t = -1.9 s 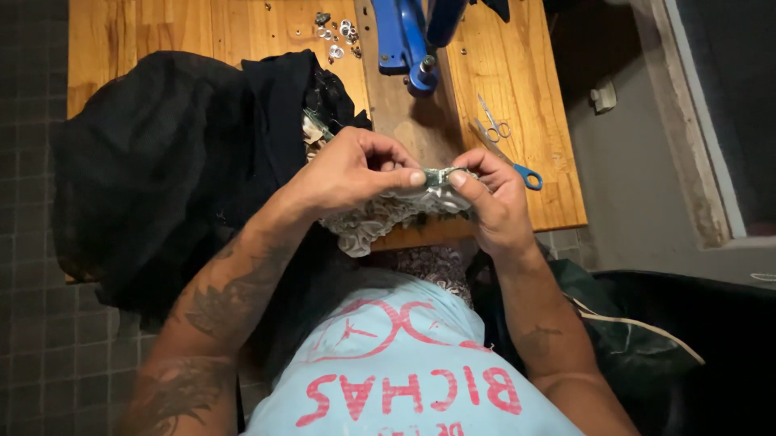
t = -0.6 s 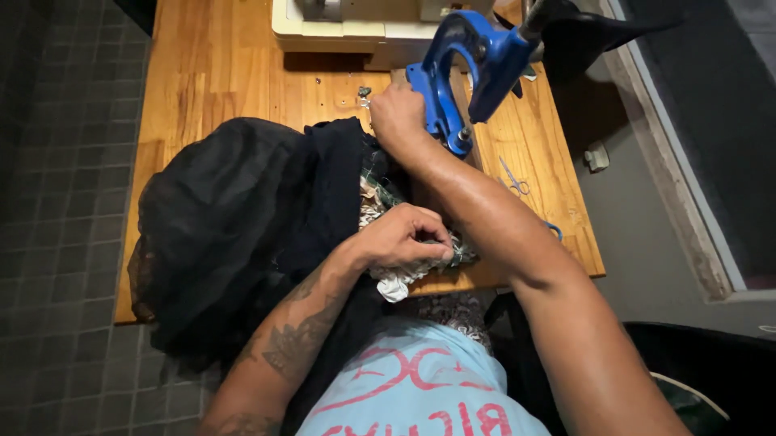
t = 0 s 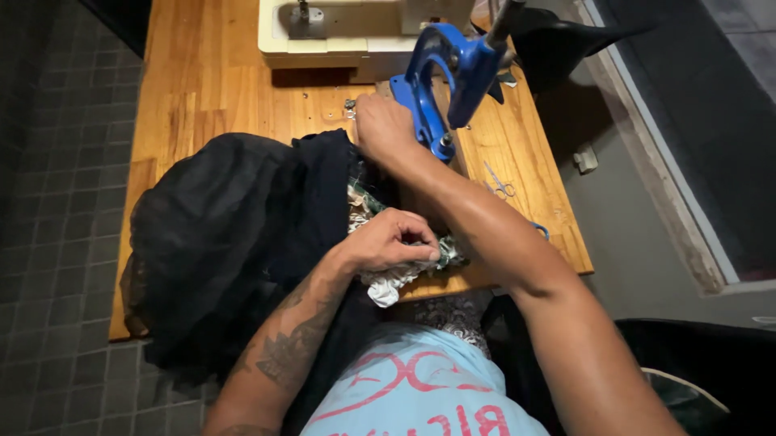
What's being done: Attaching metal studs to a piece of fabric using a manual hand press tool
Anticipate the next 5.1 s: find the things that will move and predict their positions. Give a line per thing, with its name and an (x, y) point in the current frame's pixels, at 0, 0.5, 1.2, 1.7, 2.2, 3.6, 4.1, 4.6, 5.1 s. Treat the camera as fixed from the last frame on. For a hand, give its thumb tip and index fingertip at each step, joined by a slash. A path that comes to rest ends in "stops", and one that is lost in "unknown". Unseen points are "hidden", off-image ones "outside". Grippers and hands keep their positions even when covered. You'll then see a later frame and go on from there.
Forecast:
ruffled white and green patterned fabric: (398, 271) (402, 265) (404, 262) (404, 263) (406, 264) (437, 217) (441, 208) (431, 204) (434, 207)
small metal stud: hidden (430, 156) (446, 137) (445, 136) (449, 137) (458, 134) (458, 134) hidden hidden
left hand: (437, 258)/(436, 255) (435, 254)/(434, 253) (434, 252)/(433, 250) (434, 252)/(433, 249) (435, 251)/(434, 249) (458, 159)/(453, 163) (445, 144)/(445, 153) (445, 127)/(443, 135) (439, 133)/(436, 138)
right hand: (356, 118)/(367, 120) (414, 173)/(424, 153) (440, 143)/(453, 127) (447, 135)/(457, 127) (451, 138)/(459, 127) (493, 176)/(488, 173) (484, 151)/(485, 157) (486, 130)/(484, 133) (492, 132)/(482, 138)

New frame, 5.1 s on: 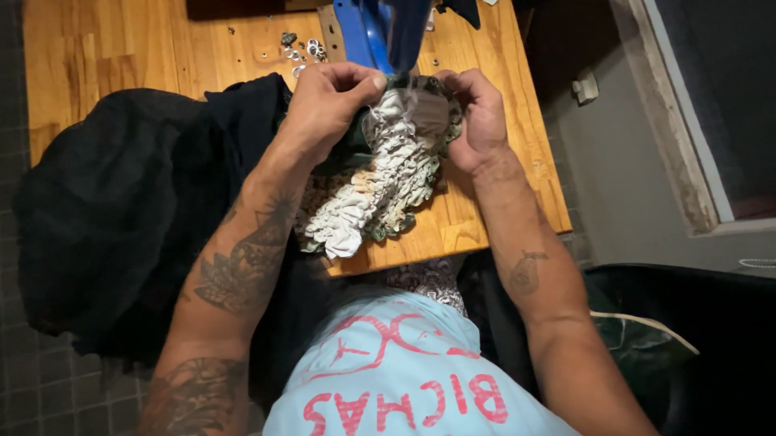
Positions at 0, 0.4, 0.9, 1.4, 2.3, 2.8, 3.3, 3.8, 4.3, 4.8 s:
ruffled white and green patterned fabric: (386, 172) (381, 173) (383, 174) (379, 176) (383, 170) (382, 175) (386, 178) (391, 183) (378, 192) (382, 182)
left hand: (386, 81)/(383, 87) (386, 82)/(378, 95) (384, 88)/(380, 96) (384, 88)/(379, 96) (382, 95)/(378, 96) (380, 94)/(384, 71) (384, 95)/(388, 65) (377, 102)/(392, 84) (397, 85)/(387, 78) (397, 86)/(398, 69)
right hand: (452, 76)/(439, 84) (418, 87)/(423, 82) (425, 74)/(416, 80) (421, 74)/(416, 80) (455, 51)/(422, 88) (410, 78)/(414, 92) (408, 83)/(417, 76) (414, 93)/(398, 82) (395, 101)/(393, 96) (412, 107)/(410, 94)

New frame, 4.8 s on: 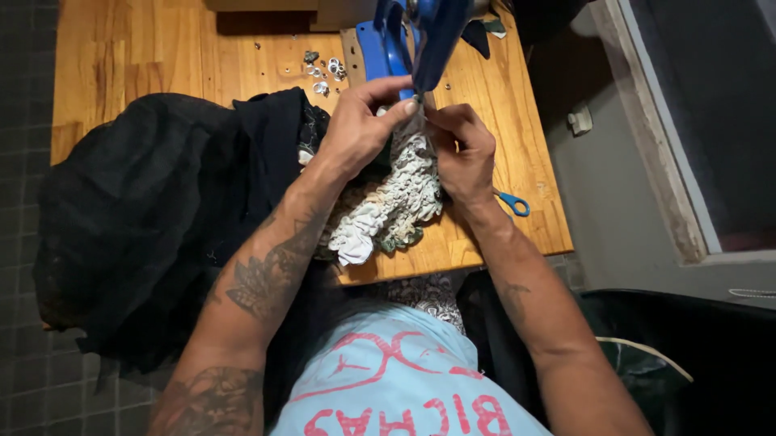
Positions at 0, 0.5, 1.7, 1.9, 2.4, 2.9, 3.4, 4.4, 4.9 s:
left hand: (415, 105)/(417, 90) (416, 100)/(422, 107) (413, 111)/(408, 90) (416, 114)/(410, 106) (407, 111)/(400, 112) (402, 104)/(392, 115) (403, 113)/(398, 116) (412, 107)/(398, 111) (414, 125)/(398, 116)
right hand: (427, 125)/(426, 113) (433, 131)/(426, 120) (419, 108)/(421, 91) (419, 108)/(418, 98) (428, 110)/(423, 101) (415, 120)/(421, 107) (422, 113)/(421, 110) (436, 109)/(434, 92) (412, 105)/(400, 103)

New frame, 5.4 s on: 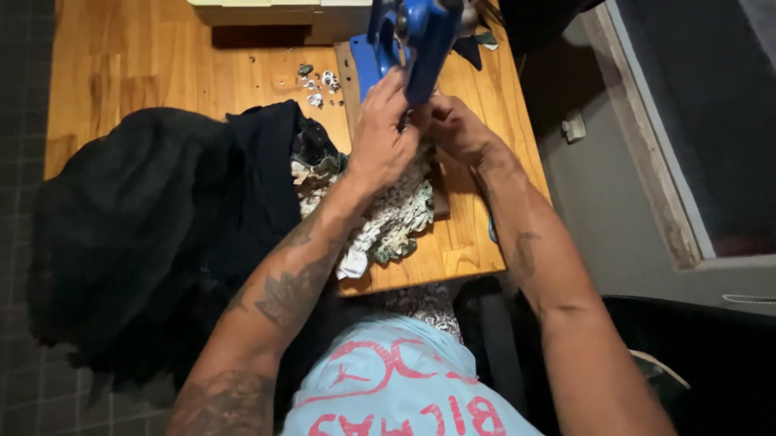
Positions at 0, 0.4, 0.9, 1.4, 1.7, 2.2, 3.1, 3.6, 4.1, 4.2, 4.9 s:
small silver scissors: (479, 162) (479, 162) (475, 153) (464, 137) (448, 148) (429, 125) (420, 115) (419, 109) (425, 138) (427, 146) (413, 144)
left hand: (417, 110)/(429, 85) (426, 109)/(425, 74) (403, 111)/(422, 74) (423, 112)/(423, 90) (422, 110)/(420, 109) (422, 110)/(415, 111) (430, 115)/(416, 119) (425, 112)/(415, 118) (404, 121)/(414, 116) (403, 122)/(413, 116) (410, 121)/(414, 114)
right hand: (413, 117)/(415, 123) (462, 112)/(449, 101) (479, 163)/(485, 177) (463, 143)/(470, 135) (455, 170)/(445, 136) (443, 130)/(437, 140) (428, 119)/(428, 131) (423, 108)/(435, 127) (429, 150)/(422, 141) (426, 157)/(417, 141) (411, 161)/(411, 134)

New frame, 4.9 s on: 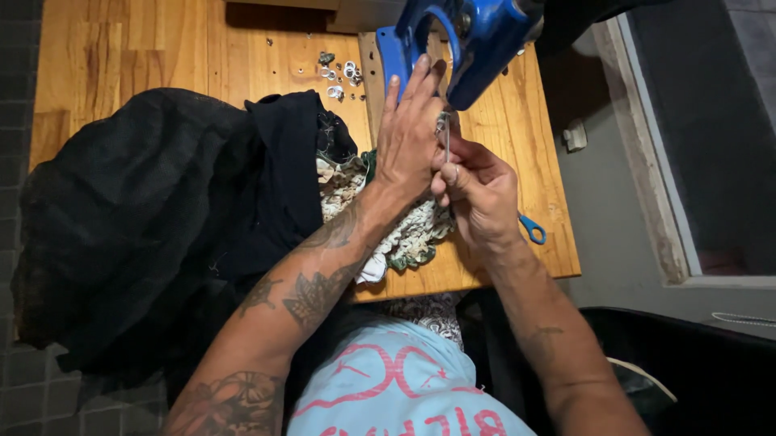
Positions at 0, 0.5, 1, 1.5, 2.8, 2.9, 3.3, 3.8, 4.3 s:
small silver scissors: (447, 150) (446, 146) (458, 146) (456, 149) (471, 162) (471, 162) (471, 162) (471, 162) hidden
left hand: (440, 124)/(444, 117) (434, 120)/(444, 117) (453, 124)/(443, 104) (444, 120)/(443, 110) (445, 119)/(444, 107) (452, 114)/(444, 105) (436, 129)/(443, 102) (450, 116)/(446, 101) (441, 115)/(446, 108)
right hand: (446, 169)/(447, 140) (441, 166)/(444, 137) (457, 162)/(453, 134) (456, 160)/(451, 135) (455, 124)/(455, 114) (459, 130)/(453, 110) (449, 118)/(456, 110) (452, 116)/(458, 117) (441, 132)/(442, 121)

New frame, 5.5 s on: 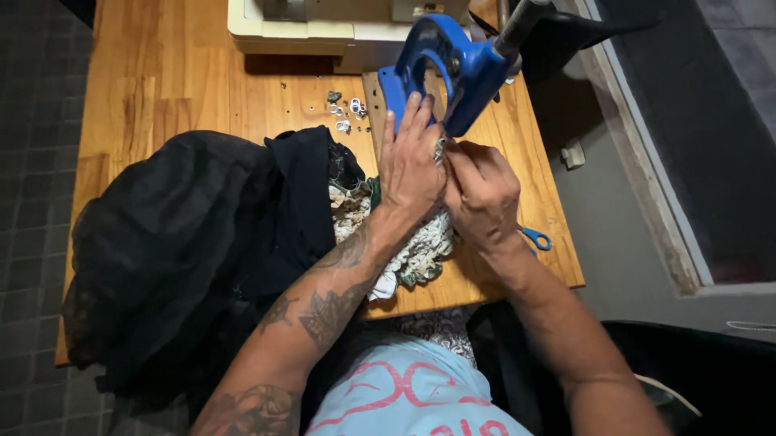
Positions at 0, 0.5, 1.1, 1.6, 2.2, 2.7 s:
ruffled white and green patterned fabric: (418, 242) (419, 241) (423, 240) (425, 240) (423, 236) (408, 228)
left hand: (442, 142)/(443, 132) (441, 142)/(442, 134) (440, 147)/(442, 134) (442, 145)/(443, 136) (440, 162)/(429, 123) (428, 147)/(430, 132)
right hand: (442, 158)/(443, 149) (443, 157)/(444, 147) (456, 158)/(450, 148) (446, 142)/(456, 142) (440, 142)/(454, 146) (439, 142)/(448, 144)

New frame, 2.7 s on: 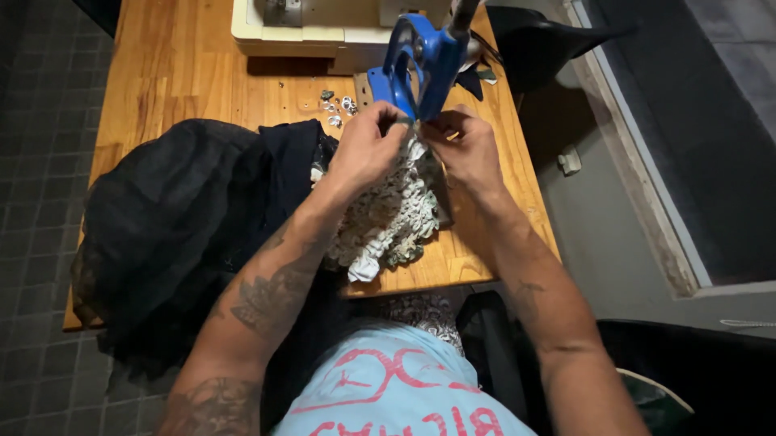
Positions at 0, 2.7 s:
right hand: (417, 130)/(427, 132) outside

